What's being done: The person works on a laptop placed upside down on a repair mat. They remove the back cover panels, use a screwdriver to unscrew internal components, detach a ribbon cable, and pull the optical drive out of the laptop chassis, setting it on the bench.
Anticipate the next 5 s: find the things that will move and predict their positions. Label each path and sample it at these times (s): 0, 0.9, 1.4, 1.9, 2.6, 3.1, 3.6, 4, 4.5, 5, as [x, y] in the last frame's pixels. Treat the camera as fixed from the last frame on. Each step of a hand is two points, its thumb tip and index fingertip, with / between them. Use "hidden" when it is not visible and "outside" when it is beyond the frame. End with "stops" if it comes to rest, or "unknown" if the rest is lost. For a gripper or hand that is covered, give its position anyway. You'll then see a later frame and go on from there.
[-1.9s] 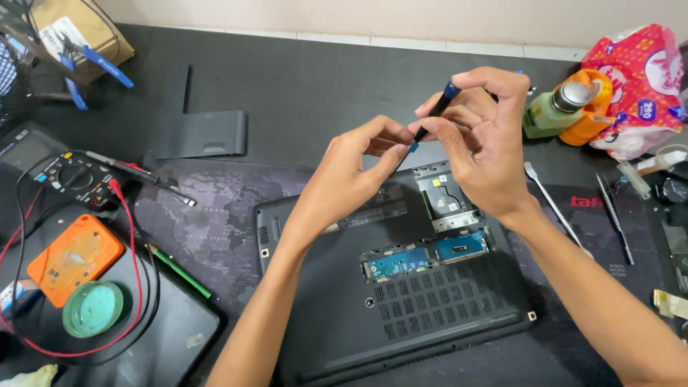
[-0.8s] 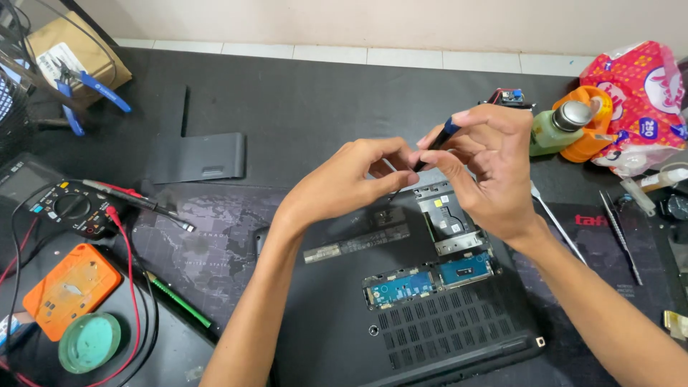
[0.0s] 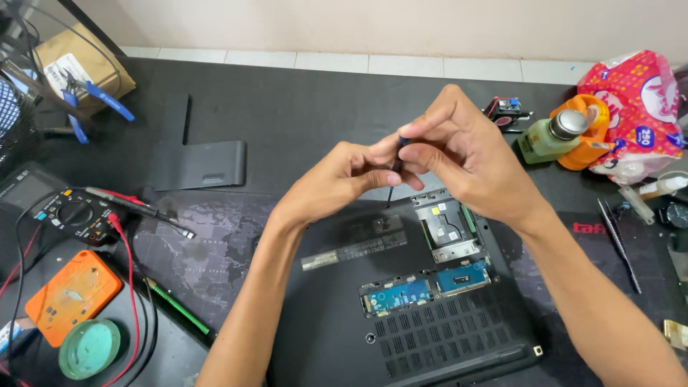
black and blue precision screwdriver: [397, 168] [400, 167] [401, 162] [394, 164] [397, 159] [386, 158] [395, 153] [419, 128] [442, 152] [424, 152]
left hand: [401, 179]/[425, 161] [403, 185]/[405, 163] [410, 175]/[409, 148] [402, 175]/[408, 163] [409, 180]/[408, 146] [403, 176]/[385, 165] [401, 203]/[400, 175] [385, 200]/[385, 194] [393, 166]/[390, 182] [373, 155]/[395, 159]
right hand: [411, 150]/[418, 134] [403, 155]/[422, 125] [402, 148]/[423, 121] [404, 145]/[413, 121] [406, 150]/[413, 121] [395, 163]/[405, 124] [405, 147]/[394, 109] [438, 113]/[438, 74] [400, 156]/[399, 128] [391, 163]/[401, 146]

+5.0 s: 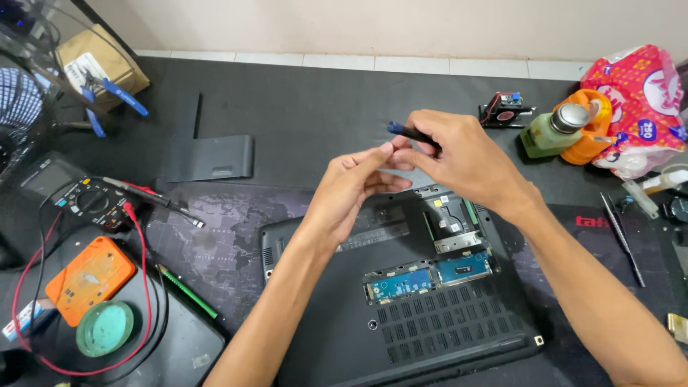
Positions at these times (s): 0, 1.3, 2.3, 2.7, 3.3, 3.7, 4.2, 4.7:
black and blue precision screwdriver: [434, 144] [126, 236] [550, 178] [557, 179] [557, 185] [552, 184] [556, 191] [550, 194]
left hand: [385, 147]/[406, 151] [307, 295]/[307, 270] [391, 243]/[396, 231] [527, 199]/[538, 178] [536, 201]/[535, 192] [551, 195]/[564, 179] [565, 205]/[565, 186] [546, 209]/[542, 190]
right hand: [402, 154]/[413, 138] [108, 258]/[97, 245] [562, 162]/[617, 123] [557, 172]/[612, 132] [564, 179]/[627, 145] [579, 173]/[620, 155] [579, 183]/[607, 160] [564, 201]/[561, 178]

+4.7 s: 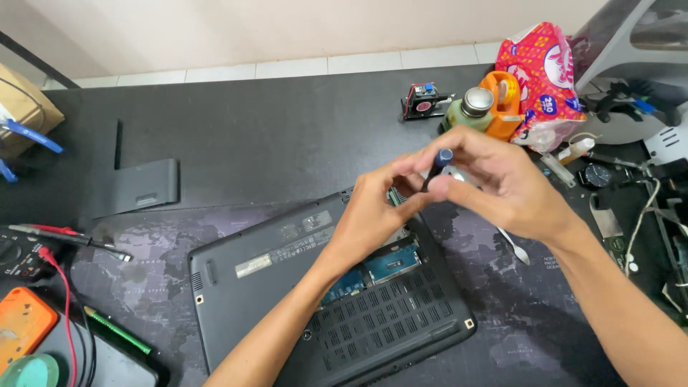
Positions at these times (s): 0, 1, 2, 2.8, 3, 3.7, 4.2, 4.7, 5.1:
black and blue precision screwdriver: [429, 184] [430, 176] [415, 209] [153, 243] [71, 266] [196, 196] [285, 196] [285, 191] [285, 191]
metal pry spudger: [499, 228] [499, 228] [499, 228] [499, 228] [499, 228] [499, 228] [499, 228] [484, 218] [533, 216]
black laptop: [329, 298] [329, 298] [329, 298] [329, 298] [329, 298] [329, 298] [299, 308] [381, 256] [381, 256]
left hand: [433, 198]/[431, 179] [432, 208]/[412, 197] [366, 220]/[384, 232] [179, 300]/[179, 316] [187, 296]/[189, 315] [189, 300]/[189, 319] [210, 274]/[192, 276] [344, 235]/[334, 221] [453, 250]/[451, 230]
right hand: [432, 191]/[426, 169] [429, 180]/[418, 160] [371, 229]/[372, 213] [81, 302]/[83, 285] outside [148, 227]/[134, 216] [293, 194]/[282, 175] [484, 231]/[489, 206] [541, 240]/[544, 223]

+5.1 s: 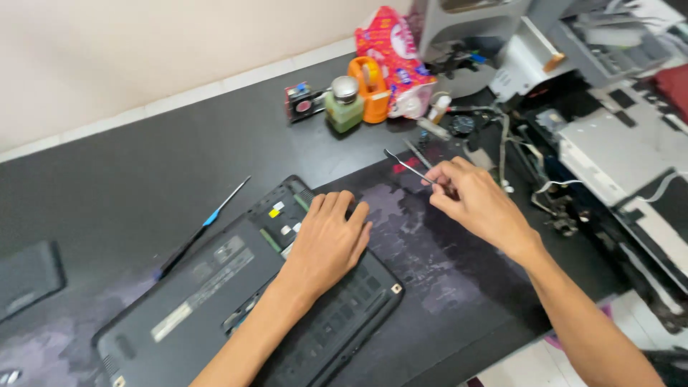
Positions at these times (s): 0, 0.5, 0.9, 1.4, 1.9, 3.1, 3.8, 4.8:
metal pry spudger: [426, 178] [471, 182] [498, 167] [452, 176] [434, 185] [301, 281] [297, 275] [302, 263]
black laptop: [249, 314] [249, 314] [249, 314] [249, 314] [249, 314] [222, 361] [216, 364] [223, 359]
left hand: [369, 228]/[361, 212] [431, 216]/[434, 197] [418, 211]/[420, 194] [422, 207]/[425, 181] [328, 240]/[324, 205] outside/[138, 386] outside outside
right hand: [434, 195]/[432, 180] [493, 189]/[472, 185] [495, 163]/[489, 168] [452, 164]/[440, 150] [428, 189]/[429, 181] [293, 306]/[255, 315] [293, 311]/[242, 317] [292, 300]/[256, 308]

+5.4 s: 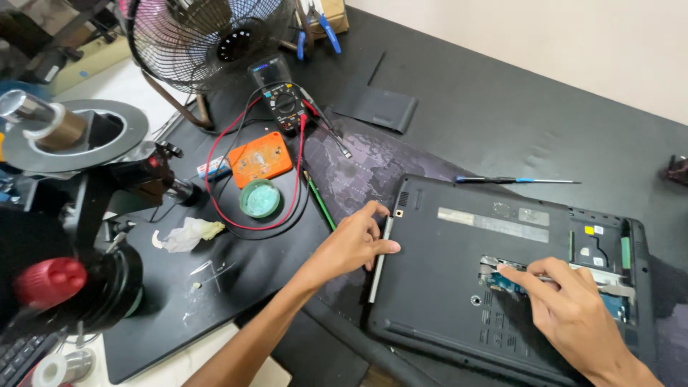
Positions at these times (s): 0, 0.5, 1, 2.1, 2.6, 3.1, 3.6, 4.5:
metal pry spudger: [558, 279] [604, 306] [451, 201] [437, 198] [435, 200] [447, 200] [442, 202] [476, 167]
black laptop: [505, 277] [505, 277] [505, 277] [505, 277] [505, 277] [505, 277] [505, 277] [554, 299]
silver optical drive: [380, 261] [379, 257] [395, 256] [396, 253] [392, 257] [406, 255] [407, 256] [410, 263]
black optical drive bezel strip: [373, 261] [382, 254] [379, 259] [368, 247] [372, 243] [375, 219] [387, 246] [398, 237]
left hand: [396, 248]/[386, 217] [386, 238]/[390, 218] [404, 230]/[408, 210] [403, 230]/[406, 215] [399, 231]/[404, 215] [389, 215]/[397, 195] [415, 238]/[408, 218] [420, 243]/[415, 235]
right hand: [525, 292]/[503, 268] [556, 305]/[561, 282] [432, 211]/[421, 199] [420, 206]/[416, 200] [420, 210]/[414, 205] [424, 212]/[426, 206] [422, 209]/[423, 205] [447, 157]/[463, 171]

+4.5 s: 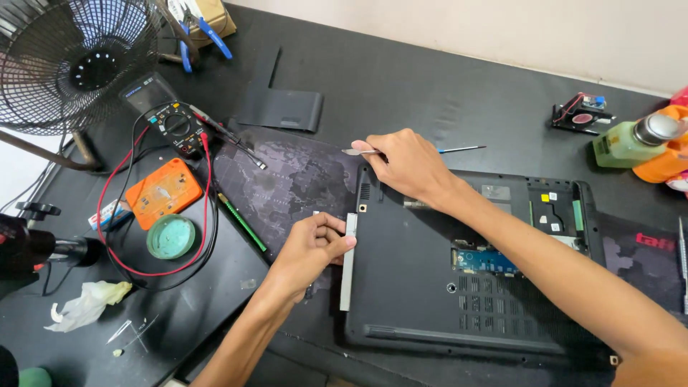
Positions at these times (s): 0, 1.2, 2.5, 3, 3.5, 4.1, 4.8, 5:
metal pry spudger: [387, 152] [406, 164] [399, 166] [405, 272] [390, 310] [389, 317] [387, 309] [388, 310]
black laptop: [476, 264] [499, 273] [487, 273] stops
silver optical drive: [347, 262] [369, 284] [357, 280] [358, 268] stops
left hand: [353, 239]/[348, 232] [375, 258]/[376, 268] [367, 263]/[364, 276] [364, 251]/[367, 261] [365, 258]/[356, 265] [343, 322]/[367, 245] [343, 323]/[368, 249] [348, 323]/[367, 251]
right hand: [357, 148]/[378, 158] [368, 161]/[406, 179] [373, 165]/[394, 175] [373, 304]/[375, 269] [381, 361]/[360, 334] [376, 365]/[359, 342] [371, 365]/[363, 345] [370, 368]/[363, 342]

